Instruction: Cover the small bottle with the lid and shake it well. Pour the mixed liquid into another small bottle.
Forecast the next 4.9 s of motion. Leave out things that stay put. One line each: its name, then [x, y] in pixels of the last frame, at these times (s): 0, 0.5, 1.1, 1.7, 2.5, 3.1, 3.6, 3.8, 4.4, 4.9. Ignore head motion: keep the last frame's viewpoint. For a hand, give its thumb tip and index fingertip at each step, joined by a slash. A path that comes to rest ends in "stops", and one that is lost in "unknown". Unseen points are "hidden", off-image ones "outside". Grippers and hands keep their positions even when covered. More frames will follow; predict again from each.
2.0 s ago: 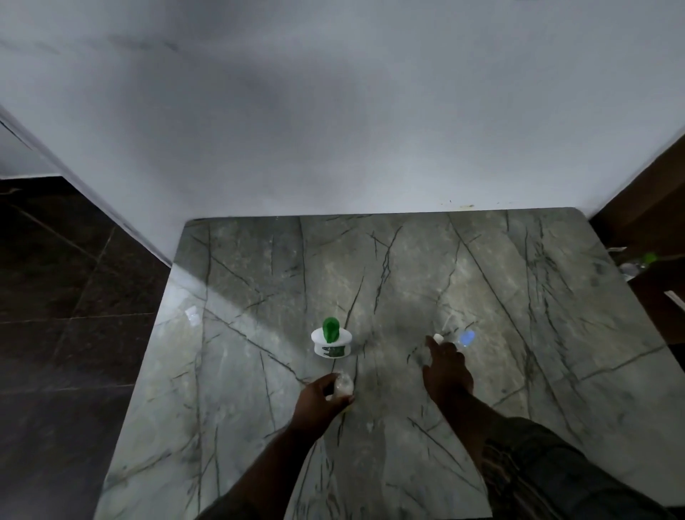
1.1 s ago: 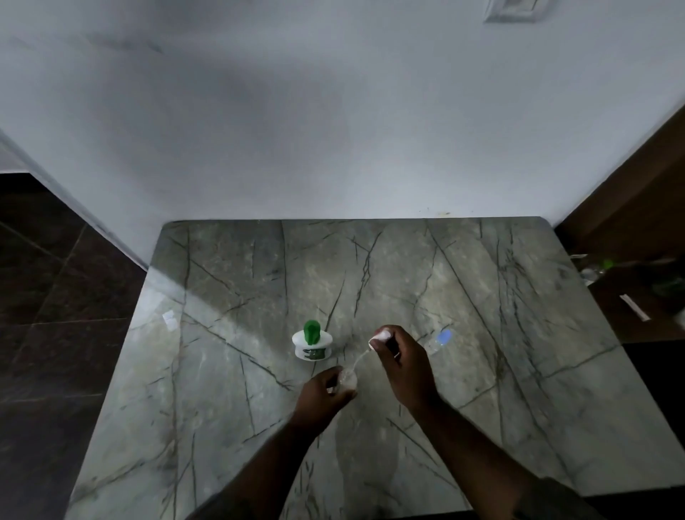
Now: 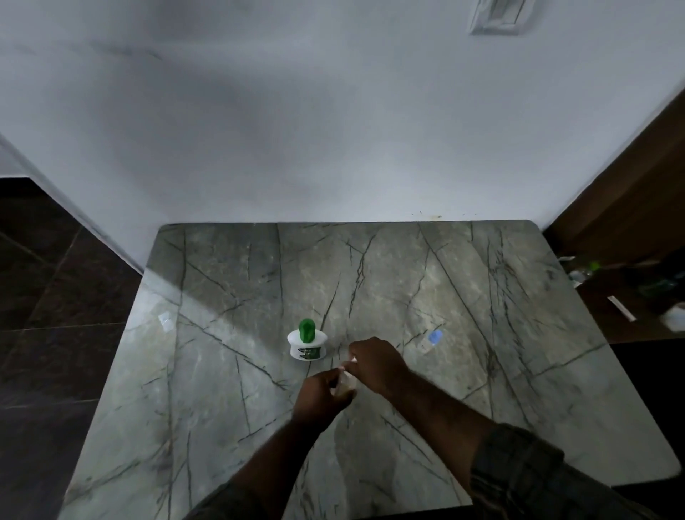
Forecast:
small clear bottle with yellowish liquid: [346, 383] [343, 377] [344, 376] [347, 374] [365, 339] stops
white spray lid with tube: [352, 362] [350, 362] [350, 361] [353, 360] [370, 326] stops
small clear bottle: [426, 345] [426, 345] [426, 345] [426, 345] [426, 345] [426, 345] [426, 344] [427, 344] [390, 358] [354, 375]
blue spray lid with tube: [435, 337] [435, 337] [435, 337] [435, 337] [435, 337] [435, 337] [435, 337] [435, 334] [404, 344] [365, 352]
left hand: [355, 393]/[350, 374] [355, 385]/[354, 369] [355, 383]/[355, 365] [358, 384]/[359, 372] [347, 378]/[339, 355] [335, 379]/[330, 364] [379, 378]/[376, 362] [390, 378]/[386, 363] [390, 370]/[382, 352] [356, 381]/[356, 377]
right hand: [342, 363]/[355, 359] [342, 372]/[343, 350] [347, 369]/[347, 354] [341, 367]/[353, 353] [359, 342]/[363, 326] [357, 354]/[368, 318] [423, 331]/[427, 311] [433, 339]/[431, 324] [400, 344]/[400, 337] [347, 355]/[366, 366]

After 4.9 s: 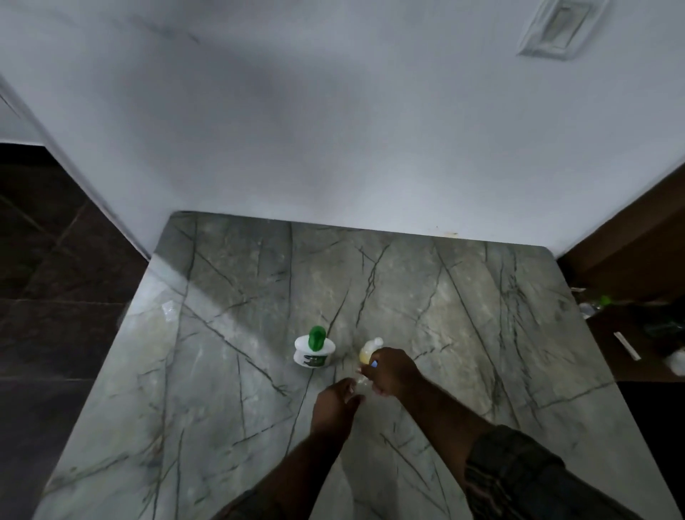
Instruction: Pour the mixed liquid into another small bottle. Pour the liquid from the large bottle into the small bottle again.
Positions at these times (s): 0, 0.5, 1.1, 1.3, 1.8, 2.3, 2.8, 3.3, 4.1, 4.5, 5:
small clear bottle: [359, 386] [358, 390] [352, 400] [352, 403] [335, 403] [312, 405] [311, 406] [310, 403] [310, 366] stops
blue spray lid with tube: [374, 365] [368, 376] [361, 387] [363, 389] [394, 372] [365, 369] [368, 372] [367, 373] hidden hidden hidden
left hand: [360, 393]/[361, 389] [361, 402]/[362, 401] [353, 409]/[355, 412] [354, 413]/[357, 414] [337, 417]/[335, 419] [316, 425]/[314, 422] [316, 423]/[310, 427] [315, 421]/[312, 421] [320, 377]/[320, 370] [318, 378]/[320, 370] [324, 380]/[323, 372]
right hand: [355, 365]/[373, 379] [365, 366]/[369, 370] [364, 383]/[363, 383] [355, 377]/[366, 380] [391, 379]/[392, 370] [365, 367]/[365, 374] [362, 372]/[381, 375] [361, 385]/[380, 376] [313, 331]/[316, 329] [310, 333]/[318, 333] [310, 331]/[324, 334]

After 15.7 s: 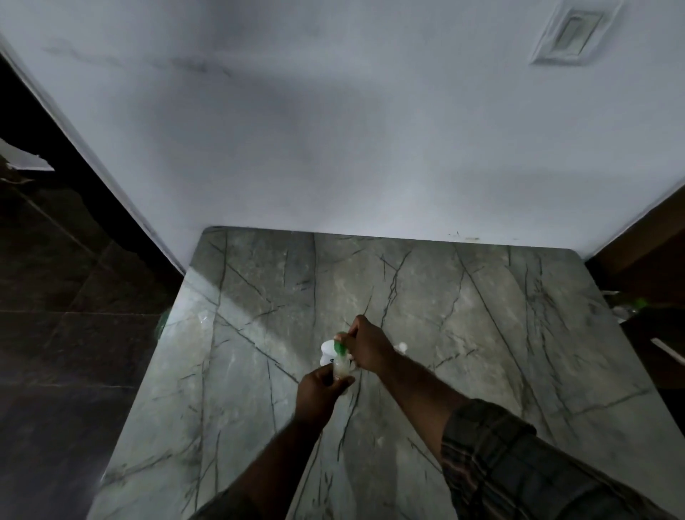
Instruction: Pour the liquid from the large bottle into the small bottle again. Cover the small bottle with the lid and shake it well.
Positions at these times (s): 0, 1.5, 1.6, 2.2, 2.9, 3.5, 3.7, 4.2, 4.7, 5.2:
small clear bottle: [341, 368] [338, 370] [338, 369] [341, 372] [349, 374] [351, 381] [353, 382] [357, 390] [358, 394] [367, 397]
blue spray lid with tube: hidden [393, 377] [393, 377] [390, 380] [398, 370] [393, 358] [383, 353] [363, 373] [366, 377] [379, 378]
left hand: [354, 381]/[350, 372] [350, 382]/[342, 367] [350, 384]/[341, 369] [353, 385]/[343, 370] [360, 386]/[353, 379] [362, 393]/[355, 381] [363, 395]/[355, 380] [367, 401]/[362, 388] [366, 406]/[364, 390] [373, 409]/[375, 393]
right hand: [337, 334]/[350, 336] [395, 358]/[396, 372] [410, 378]/[410, 386] [392, 379]/[394, 376] [392, 374]/[396, 367] [391, 361]/[397, 358] [381, 355]/[389, 355] [364, 375]/[363, 371] [358, 385]/[366, 380] [361, 383]/[380, 379]

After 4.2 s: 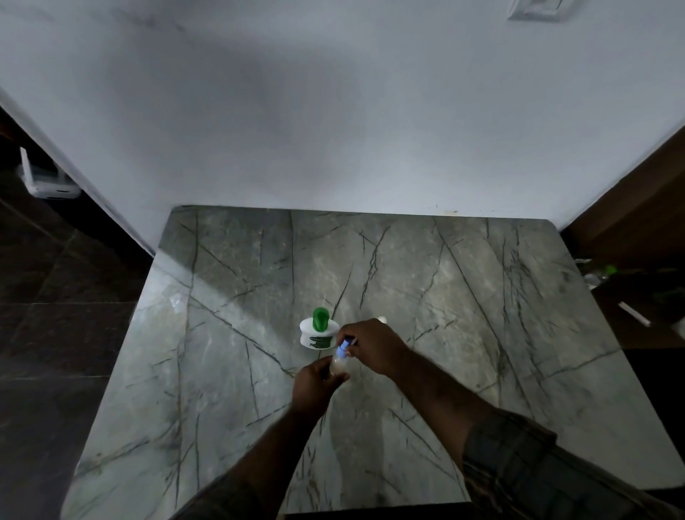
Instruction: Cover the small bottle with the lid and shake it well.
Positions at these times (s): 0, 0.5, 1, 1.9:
small clear bottle: [338, 366] [339, 369] [348, 372] [374, 367]
blue spray lid with tube: [342, 348] [345, 352] [359, 353] [385, 354]
left hand: [348, 376]/[343, 363] [347, 381]/[345, 365] [354, 383]/[356, 368] [382, 375]/[386, 368]
right hand: [343, 351]/[343, 347] [338, 361]/[347, 355] [341, 358]/[360, 354] [369, 365]/[380, 357]

